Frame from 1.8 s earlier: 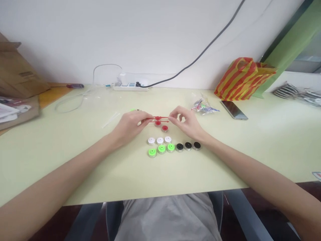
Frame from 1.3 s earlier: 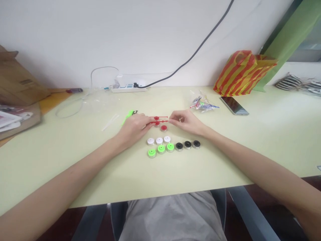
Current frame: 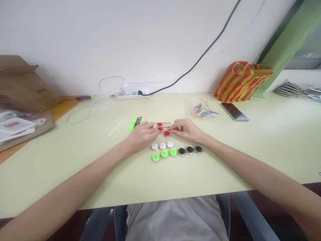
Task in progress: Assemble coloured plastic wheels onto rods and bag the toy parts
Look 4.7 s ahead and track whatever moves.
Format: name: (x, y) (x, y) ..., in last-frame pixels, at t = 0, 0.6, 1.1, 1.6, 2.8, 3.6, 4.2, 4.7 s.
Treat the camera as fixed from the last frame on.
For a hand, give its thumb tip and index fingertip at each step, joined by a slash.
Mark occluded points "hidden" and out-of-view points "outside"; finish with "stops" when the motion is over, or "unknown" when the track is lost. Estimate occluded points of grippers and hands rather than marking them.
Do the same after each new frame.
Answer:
right hand: (170, 131)/(167, 131) (169, 133)/(167, 134) (169, 133)/(166, 135) (168, 136)/(167, 139) (168, 133)/(165, 134) (168, 132)/(165, 133) (168, 132)/(166, 133) (171, 135)/(175, 136)

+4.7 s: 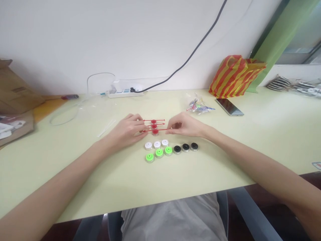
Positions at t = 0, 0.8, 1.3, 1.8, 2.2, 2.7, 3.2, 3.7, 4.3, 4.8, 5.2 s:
white plastic wheel: (165, 143) (171, 137) (171, 122) stops
white plastic rod: (105, 127) (105, 127) (105, 127) (102, 133) (106, 133) (109, 130) (110, 128) (110, 128) (108, 127) (113, 108) (157, 124)
left hand: (147, 131)/(150, 132) (141, 122)/(142, 126) (110, 116)/(108, 119) (109, 128)/(103, 129) (111, 124)/(108, 128) (113, 125)/(109, 127) (115, 125)/(109, 128) (112, 125)/(108, 127) (111, 124)/(108, 125) (114, 111)/(113, 115) (149, 131)/(155, 132)
right hand: (166, 133)/(170, 134) (170, 137)/(171, 138) (172, 121)/(171, 123) (176, 118)/(171, 110) (177, 118)/(172, 109) (177, 119)/(172, 110) (176, 120)/(170, 112) (176, 120)/(170, 111) (176, 119)/(170, 111) (177, 116)/(172, 109) (158, 129)/(153, 127)

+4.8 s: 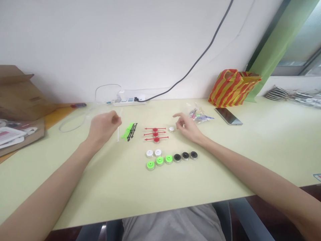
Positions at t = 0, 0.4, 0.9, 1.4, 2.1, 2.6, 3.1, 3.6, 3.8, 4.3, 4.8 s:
white plastic wheel: (158, 153) (158, 153) (158, 153) (158, 153) (158, 153) (158, 153) (158, 153) (158, 153) (158, 153) (158, 153) (181, 134)
white plastic rod: (120, 118) (159, 135) (160, 131) (167, 126) (170, 127) (171, 128) (169, 128) (170, 128) stops
white plastic rod: (118, 134) (118, 134) (118, 134) (118, 134) (118, 134) (118, 134) (118, 134) (120, 135) (115, 138) (115, 139) (137, 128)
left hand: (119, 120)/(118, 123) (152, 140)/(157, 141) (152, 134)/(153, 136) (147, 131)/(153, 129) (145, 130)/(153, 127) (133, 121)/(139, 118) (113, 114)/(117, 111) (122, 129)/(113, 133) (118, 134)/(113, 135) (118, 135)/(110, 139) (135, 121)/(133, 126)
right hand: (178, 125)/(173, 118) (160, 138)/(155, 135) (163, 132)/(162, 131) (171, 126)/(169, 127) (171, 128)/(171, 127) (171, 129)/(171, 128) (171, 129)/(170, 133) (175, 127)/(172, 130) (174, 126)/(171, 127) (158, 153)/(155, 155) (184, 134)/(183, 138)

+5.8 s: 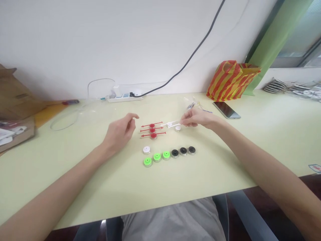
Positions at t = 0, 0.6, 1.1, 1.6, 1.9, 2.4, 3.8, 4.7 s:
green plastic wheel: (167, 155) (167, 155) (167, 155) (167, 155) (167, 155) (167, 155) (178, 134) (177, 133)
left hand: (133, 123)/(138, 120) (131, 122)/(136, 118) (132, 122)/(136, 118) (132, 122)/(136, 118) (129, 121)/(133, 117) (125, 119)/(130, 115) (119, 122)/(119, 122) (121, 127)/(117, 130)
right hand: (180, 125)/(183, 126) (177, 128)/(182, 129) (177, 129)/(182, 130) (177, 131)/(183, 130) (175, 130)/(179, 130) (173, 127)/(180, 130) (177, 131)/(176, 133) (180, 114)/(179, 117)

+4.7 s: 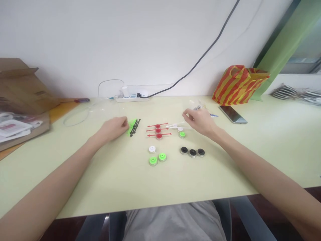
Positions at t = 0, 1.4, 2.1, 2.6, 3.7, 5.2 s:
green plastic rod: (129, 126) (145, 131) (161, 131) (177, 130) (180, 134) (181, 134)
left hand: (128, 126)/(123, 128) (144, 137)/(136, 139) (154, 133)/(151, 139) (140, 124)/(139, 129) (140, 124)/(137, 130) (140, 122)/(146, 121)
right hand: (186, 116)/(184, 118) (181, 120)/(180, 123) (168, 129)/(164, 128) (181, 128)/(181, 130) (180, 134)/(187, 133) (186, 116)/(183, 119)

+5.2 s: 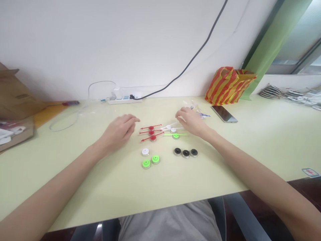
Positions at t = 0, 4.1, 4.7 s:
left hand: (133, 125)/(140, 122) (125, 116)/(128, 117) (125, 117)/(128, 119)

